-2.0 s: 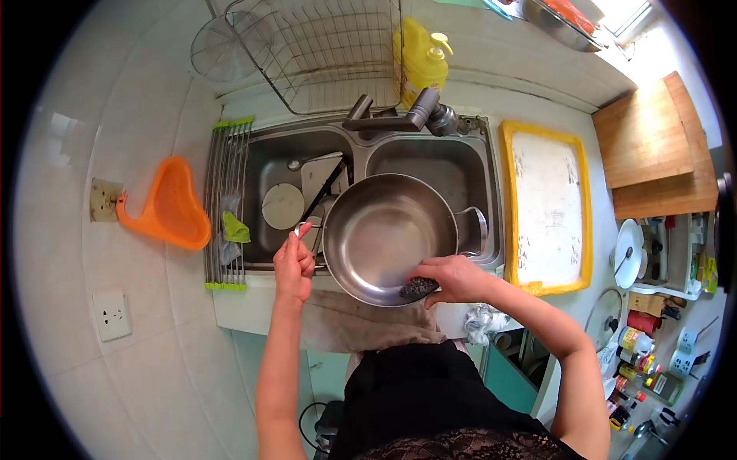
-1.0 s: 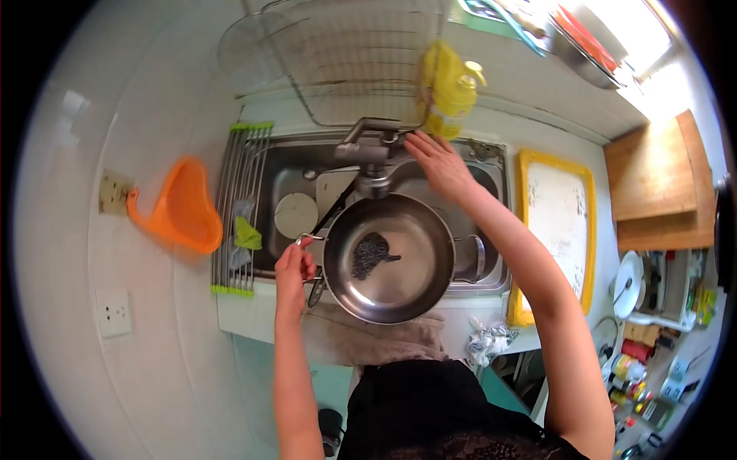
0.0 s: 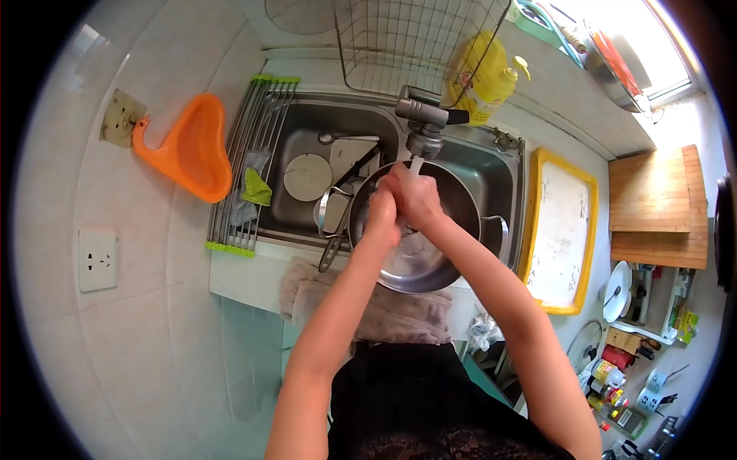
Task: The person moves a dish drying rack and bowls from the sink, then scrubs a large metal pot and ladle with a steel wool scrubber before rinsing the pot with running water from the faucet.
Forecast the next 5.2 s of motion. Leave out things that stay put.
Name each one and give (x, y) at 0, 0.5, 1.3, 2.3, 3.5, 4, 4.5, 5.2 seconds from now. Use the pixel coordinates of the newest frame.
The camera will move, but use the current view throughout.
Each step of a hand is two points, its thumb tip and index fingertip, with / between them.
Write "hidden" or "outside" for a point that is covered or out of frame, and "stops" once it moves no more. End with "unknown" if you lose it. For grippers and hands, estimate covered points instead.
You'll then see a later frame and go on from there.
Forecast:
large two-handled steel pot: (416, 228) (409, 222) (405, 238) (405, 228) (412, 218) (416, 211) (420, 207) (416, 218)
steel wool scrubber: (410, 215) (416, 209) (376, 222) (429, 186) (382, 234) (382, 234) (382, 234) (421, 219)
left hand: (380, 176)/(398, 177) (334, 195)/(340, 203) (324, 202)/(336, 206) (326, 196)/(334, 206) (329, 187)/(336, 200) (330, 180)/(336, 191) (332, 182)/(339, 192) (331, 198)/(338, 209)
right hand: (387, 181)/(397, 180) (415, 213)/(416, 197) (381, 234)/(382, 210) (438, 201)/(437, 197) (397, 244)/(401, 204) (414, 156)/(427, 131) (456, 120)/(473, 107) (426, 233)/(420, 216)

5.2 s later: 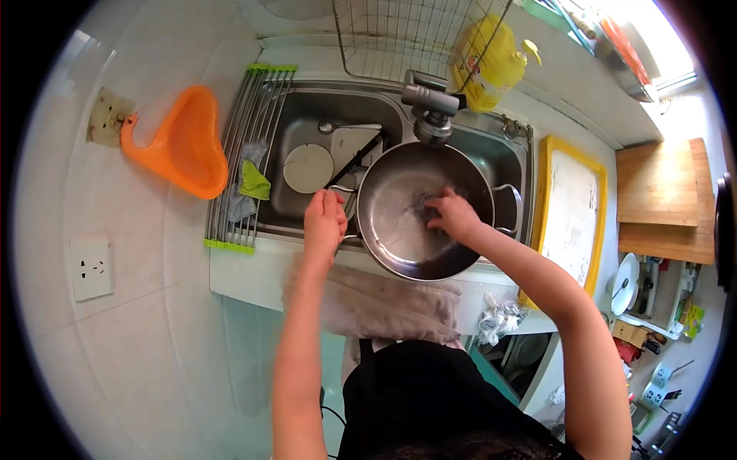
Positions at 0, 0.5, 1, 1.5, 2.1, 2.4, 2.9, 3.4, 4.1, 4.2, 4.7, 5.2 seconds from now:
large two-handled steel pot: (425, 210) (420, 211) (417, 211) (417, 213) (417, 191) (416, 190) (413, 189) (406, 188) (398, 189) (393, 188) (382, 182) (379, 179)
steel wool scrubber: (428, 210) (382, 200) (450, 161) (417, 160) (432, 171) (442, 163) (344, 180) (377, 167) (401, 221) (401, 221) (386, 217) (398, 172)
gray metal swivel faucet: (431, 99) (431, 99) (431, 99) (431, 99) (431, 99) (431, 99) (431, 99) (431, 99) (435, 103) (416, 92) (384, 53) (384, 53)
left hand: (332, 191)/(341, 201) (333, 191)/(341, 203) (337, 195)/(341, 204) (333, 188)/(342, 202) (330, 183)/(335, 201) (332, 179)/(337, 196) (328, 180)/(333, 197) (322, 170)/(327, 182) (315, 173)/(318, 187) (311, 174)/(315, 188) (303, 176)/(310, 190) (301, 177)/(308, 190)
right hand: (434, 225)/(426, 207) (387, 208)/(386, 194) (450, 157)/(461, 149) (435, 172)/(434, 170) (435, 191)/(431, 177) (442, 166)/(446, 152) (358, 194)/(354, 179) (377, 176)/(374, 162) (440, 149)/(460, 123) (414, 127)/(424, 118) (401, 233)/(394, 229) (414, 189)/(406, 167)

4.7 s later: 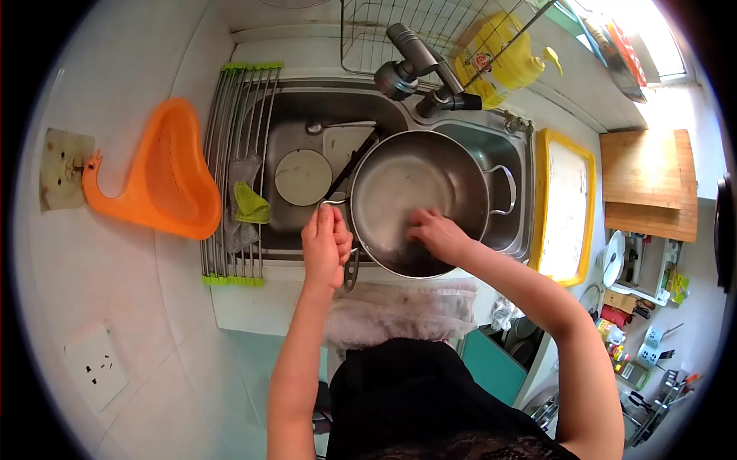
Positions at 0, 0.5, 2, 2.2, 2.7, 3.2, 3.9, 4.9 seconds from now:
large two-handled steel pot: (419, 205) (415, 201) (440, 211) (448, 212) (458, 214) (489, 220) (485, 223) (441, 245)
steel wool scrubber: (413, 233) (419, 184) (435, 217) (420, 247) (459, 207) (469, 247) (469, 186) (415, 219)
left hand: (326, 203)/(337, 219) (321, 203)/(332, 218) (369, 231)/(380, 251) (381, 236)/(393, 256) (390, 238)/(401, 262) (427, 243)/(440, 262) (416, 249)/(427, 271) (347, 266)/(363, 278)
right hand: (422, 244)/(415, 239) (429, 196)/(420, 174) (438, 227)/(437, 214) (418, 234)/(406, 233) (461, 224)/(450, 216) (448, 233)/(436, 222) (460, 201)/(455, 194) (418, 233)/(413, 213)

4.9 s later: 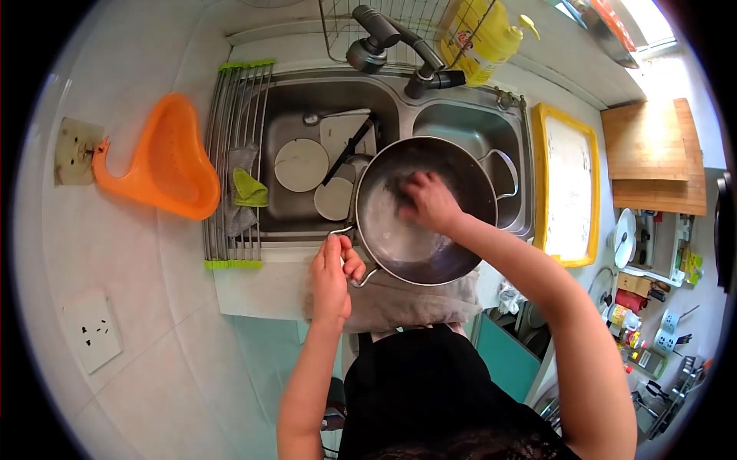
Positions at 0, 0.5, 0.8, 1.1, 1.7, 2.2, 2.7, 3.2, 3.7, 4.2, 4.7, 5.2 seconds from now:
large two-handled steel pot: (426, 210) (423, 207) (424, 208) (422, 205) (418, 196) (421, 192) (427, 190) (424, 188) (415, 159) (412, 154) stops
steel wool scrubber: (403, 191) (384, 217) (387, 131) (411, 184) (470, 199) (379, 183) (423, 157) (388, 228) (415, 124) (369, 189) (347, 136) (341, 191)
left hand: (332, 234)/(348, 247) (326, 225)/(338, 235) (337, 226)/(341, 248) (335, 224)/(336, 245) (323, 216)/(334, 236) (327, 209)/(337, 232) (329, 208)/(337, 230) (324, 203)/(330, 226) (318, 160)/(324, 178) (314, 153)/(326, 169) (293, 146)/(327, 146) (308, 157)/(325, 169)
right hand: (411, 209)/(405, 189) (398, 232)/(387, 209) (396, 153)/(397, 138) (419, 195)/(411, 180) (470, 218)/(471, 214) (393, 189)/(384, 181) (411, 160)/(417, 142) (401, 225)/(393, 225) (420, 140)/(417, 116) (380, 193)/(365, 181) (348, 144)/(342, 128) (352, 204)/(340, 187)

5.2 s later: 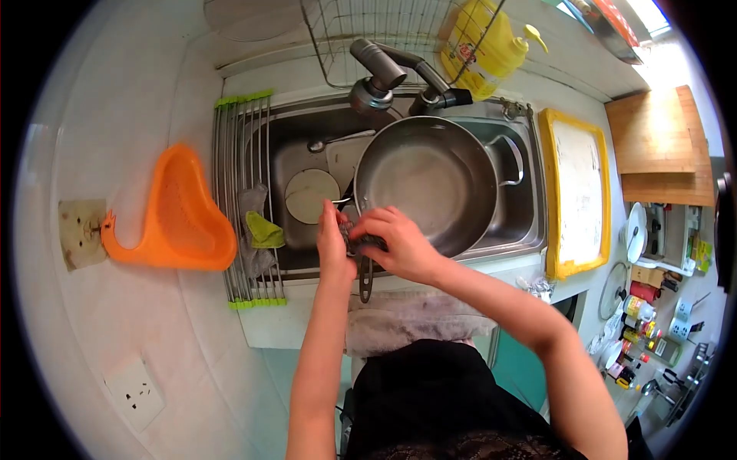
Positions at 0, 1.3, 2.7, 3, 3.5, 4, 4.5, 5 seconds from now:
large two-handled steel pot: (425, 187) (445, 200) (444, 257) (447, 252) (442, 238) (437, 241) stops
steel wool scrubber: (359, 239) (429, 247) (463, 250) (416, 200) (380, 260) (397, 207) (385, 274) (423, 211)
left hand: (320, 203)/(339, 212) (348, 221)/(359, 245) (349, 289)/(359, 313) (357, 287)/(365, 310) (358, 276)/(366, 302) (350, 277)/(357, 303) (345, 278)/(355, 305) (342, 274)/(351, 302)
right hand: (371, 251)/(358, 237) (429, 255)/(420, 256) (471, 256)/(465, 250) (419, 215)/(410, 203) (385, 269)/(374, 266) (408, 213)/(394, 209) (387, 282)/(381, 268) (442, 222)/(441, 222)

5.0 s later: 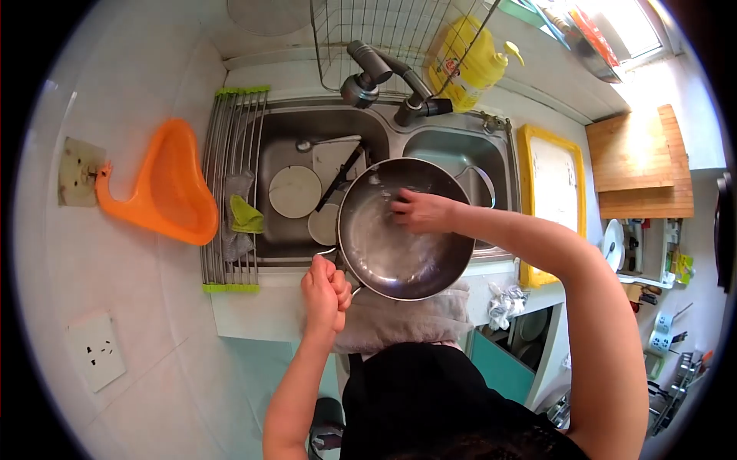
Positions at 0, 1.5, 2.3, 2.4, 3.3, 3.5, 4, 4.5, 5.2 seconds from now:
large two-handled steel pot: (407, 229) (465, 236) (471, 213) (471, 234) (422, 220) (412, 206) (362, 171) (356, 174) (305, 174)
steel wool scrubber: (400, 208) (488, 204) (506, 214) (495, 200) (514, 188) (493, 212) (438, 223) (438, 223) hidden
left hand: (318, 253)/(323, 281) (423, 147)/(423, 150) (417, 121)/(415, 126) (406, 149)/(413, 151) (463, 277)/(453, 269) (442, 240)/(421, 246) (340, 141)/(351, 159) (346, 130)/(351, 141) (332, 164)/(336, 179)
right hand: (417, 220)/(416, 220) (505, 211)/(501, 207) (507, 221)/(510, 222) (510, 208)/(508, 206) (514, 197)/(509, 190) (493, 196)/(489, 193) (450, 93)/(447, 98) (454, 106)/(458, 95) (243, 194)/(239, 196)

